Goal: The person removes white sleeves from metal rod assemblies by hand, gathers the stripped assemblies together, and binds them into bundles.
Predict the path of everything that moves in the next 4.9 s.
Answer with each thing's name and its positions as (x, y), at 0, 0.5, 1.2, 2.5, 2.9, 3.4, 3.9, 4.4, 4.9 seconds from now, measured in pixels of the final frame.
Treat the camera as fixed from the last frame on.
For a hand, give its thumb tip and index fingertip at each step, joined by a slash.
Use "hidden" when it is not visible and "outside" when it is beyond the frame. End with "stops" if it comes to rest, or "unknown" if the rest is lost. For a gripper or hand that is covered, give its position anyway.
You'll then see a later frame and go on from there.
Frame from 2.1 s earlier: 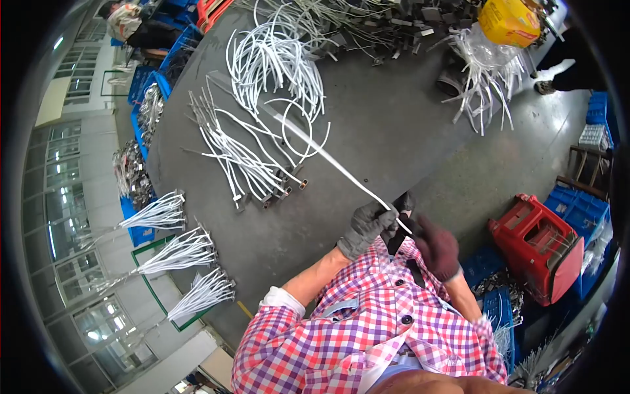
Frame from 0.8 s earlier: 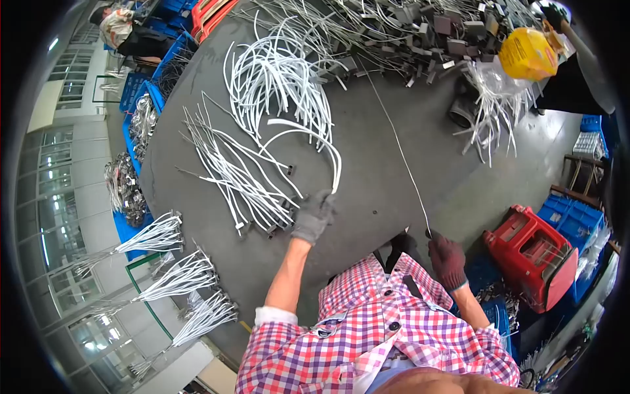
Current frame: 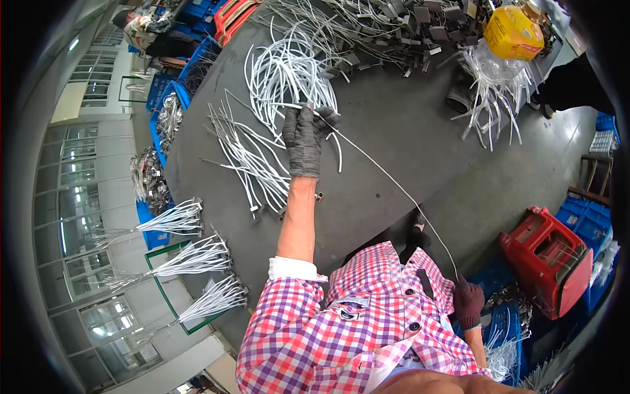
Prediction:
thin metal cable with end bracket: (396, 183) (388, 199) (367, 183) (263, 124) hidden hidden hidden hidden hidden
white sleeve tube: (281, 105) (329, 134) (348, 160) (270, 132) hidden hidden hidden hidden hidden
thin metal cable with end bracket: hidden hidden hidden hidden hidden (390, 85) (409, 162) (420, 193) (418, 203)
white sleeve tube: (331, 133) (331, 133) (331, 133) (321, 126) (267, 116) (321, 123) (364, 124) (299, 105) (318, 112)
left hand: (304, 108)/(309, 107) (383, 189)/(383, 192) (378, 196)/(380, 201) (337, 167)/(327, 153) (274, 133)/(280, 130) (364, 155)/(368, 153) (404, 157)/(409, 160) (331, 107)/(333, 105) (352, 127)/(354, 129)
right hand: (457, 289)/(460, 275) (445, 296)/(448, 281) (456, 310)/(457, 298) (390, 92)/(395, 70) (423, 90)/(425, 84) (418, 143)/(416, 137) (449, 271)/(454, 272) (455, 284)/(458, 282) (452, 290)/(455, 286)

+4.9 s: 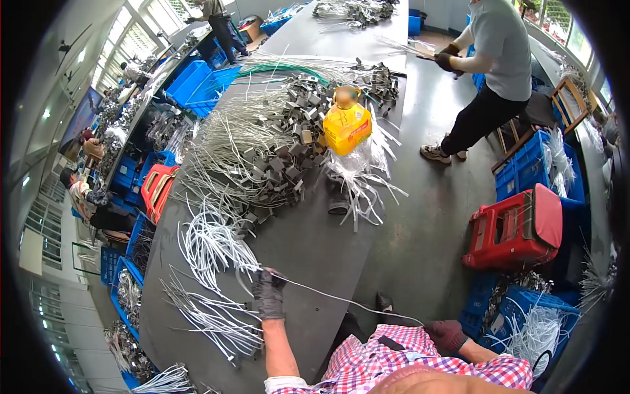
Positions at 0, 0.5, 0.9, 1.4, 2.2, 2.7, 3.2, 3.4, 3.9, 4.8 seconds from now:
thin metal cable with end bracket: (340, 298) (301, 274) (268, 294) (230, 301) (225, 304) (225, 304) (225, 304) (225, 304) hidden hidden
white sleeve tube: (241, 269) (283, 266) (275, 296) (250, 304) (234, 306) (234, 306) (234, 306) (234, 306) hidden hidden
thin metal cable with end bracket: hidden hidden hidden hidden hidden (269, 239) (339, 298) (331, 300) (335, 303) (292, 300)
white sleeve tube: hidden hidden hidden hidden hidden (264, 268) (265, 270) (241, 272) (247, 264) (296, 302)
left hand: (267, 271)/(269, 272) (327, 286)/(330, 286) (330, 296)/(335, 300) (303, 311)/(309, 316) (256, 280)/(253, 271) (298, 279)/(298, 278) (297, 284)/(297, 280) (264, 280)/(268, 278) (267, 279)/(269, 280) (347, 313)/(349, 311)
right hand: (425, 334)/(427, 330) (393, 317)/(392, 312) (365, 313)/(365, 309) (307, 311)/(302, 298) (290, 225)/(288, 220) (311, 274)/(306, 264) (417, 329)/(416, 323) (426, 331)/(425, 323) (431, 333)/(426, 325) (359, 325)/(353, 293)

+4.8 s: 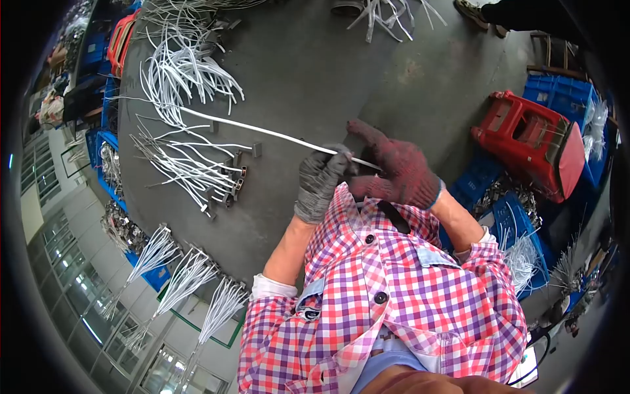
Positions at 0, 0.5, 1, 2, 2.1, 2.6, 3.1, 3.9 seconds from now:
thin metal cable with end bracket: (261, 130) (208, 145) (160, 178) hidden hidden hidden hidden hidden
white sleeve tube: (268, 132) (229, 147) (174, 185) hidden hidden hidden hidden hidden
bundle of white-sleeved metal cables: (192, 169) (192, 169) (199, 161) (174, 186) (147, 194) (139, 258) (169, 335) (172, 331)
left hand: (344, 155)/(346, 153) (319, 165)/(323, 161) (192, 188)/(192, 190) (166, 201)/(163, 198) (154, 212)/(147, 212) (133, 274)/(114, 274) (144, 338)/(141, 330) (157, 333)/(156, 325)
right hand: (359, 180)/(358, 125) (331, 175)/(325, 140) (184, 151)/(183, 136) (147, 210)/(138, 189) (130, 236)/(116, 211) (126, 308)/(92, 281) (149, 265)/(140, 259) (175, 216)/(176, 214)

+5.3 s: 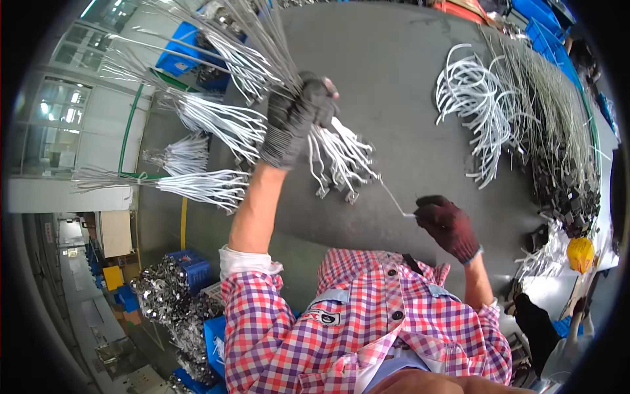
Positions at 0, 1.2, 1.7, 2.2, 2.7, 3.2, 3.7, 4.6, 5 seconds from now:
bundle of white-sleeved metal cables: (303, 103) (354, 108) (371, 104) (346, 113) (375, 142) (366, 148) (375, 149) (386, 164) (390, 160)
short white tie strip: (396, 202) (326, 115) (342, 125) (323, 136) (376, 148) hidden hidden (386, 171) (372, 157)
left hand: (321, 83)/(330, 85) (342, 123)/(375, 120) (364, 118)/(370, 96) (342, 114)/(351, 93) (365, 123)/(385, 134) (379, 158)/(392, 131) (367, 123)/(389, 130) (373, 140)/(376, 118) (330, 154)/(326, 146)
right hand: (424, 223)/(422, 214) (360, 74)/(338, 58) (379, 131)/(354, 103) (366, 133)/(360, 124) (438, 117)/(419, 133) (404, 107)/(390, 101) (428, 90)/(416, 56) (413, 145)/(392, 129) (439, 168)/(434, 151)

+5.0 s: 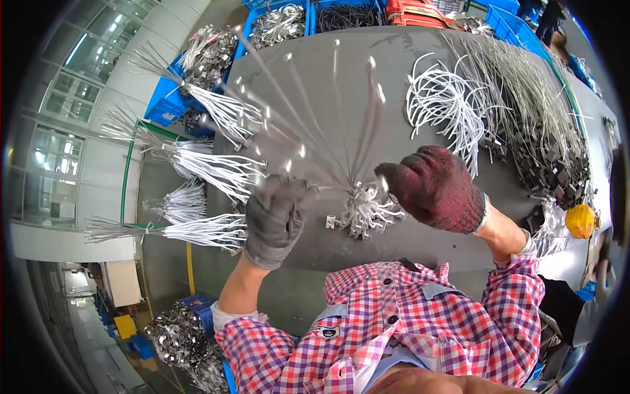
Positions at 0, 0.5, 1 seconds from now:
short white tie strip: (340, 187) (358, 191) (372, 182)
left hand: (306, 190)/(301, 184) (299, 166)/(317, 177) (319, 159)/(330, 159)
right hand: (399, 185)/(390, 171) (389, 187)/(375, 177) (411, 191)/(391, 188)

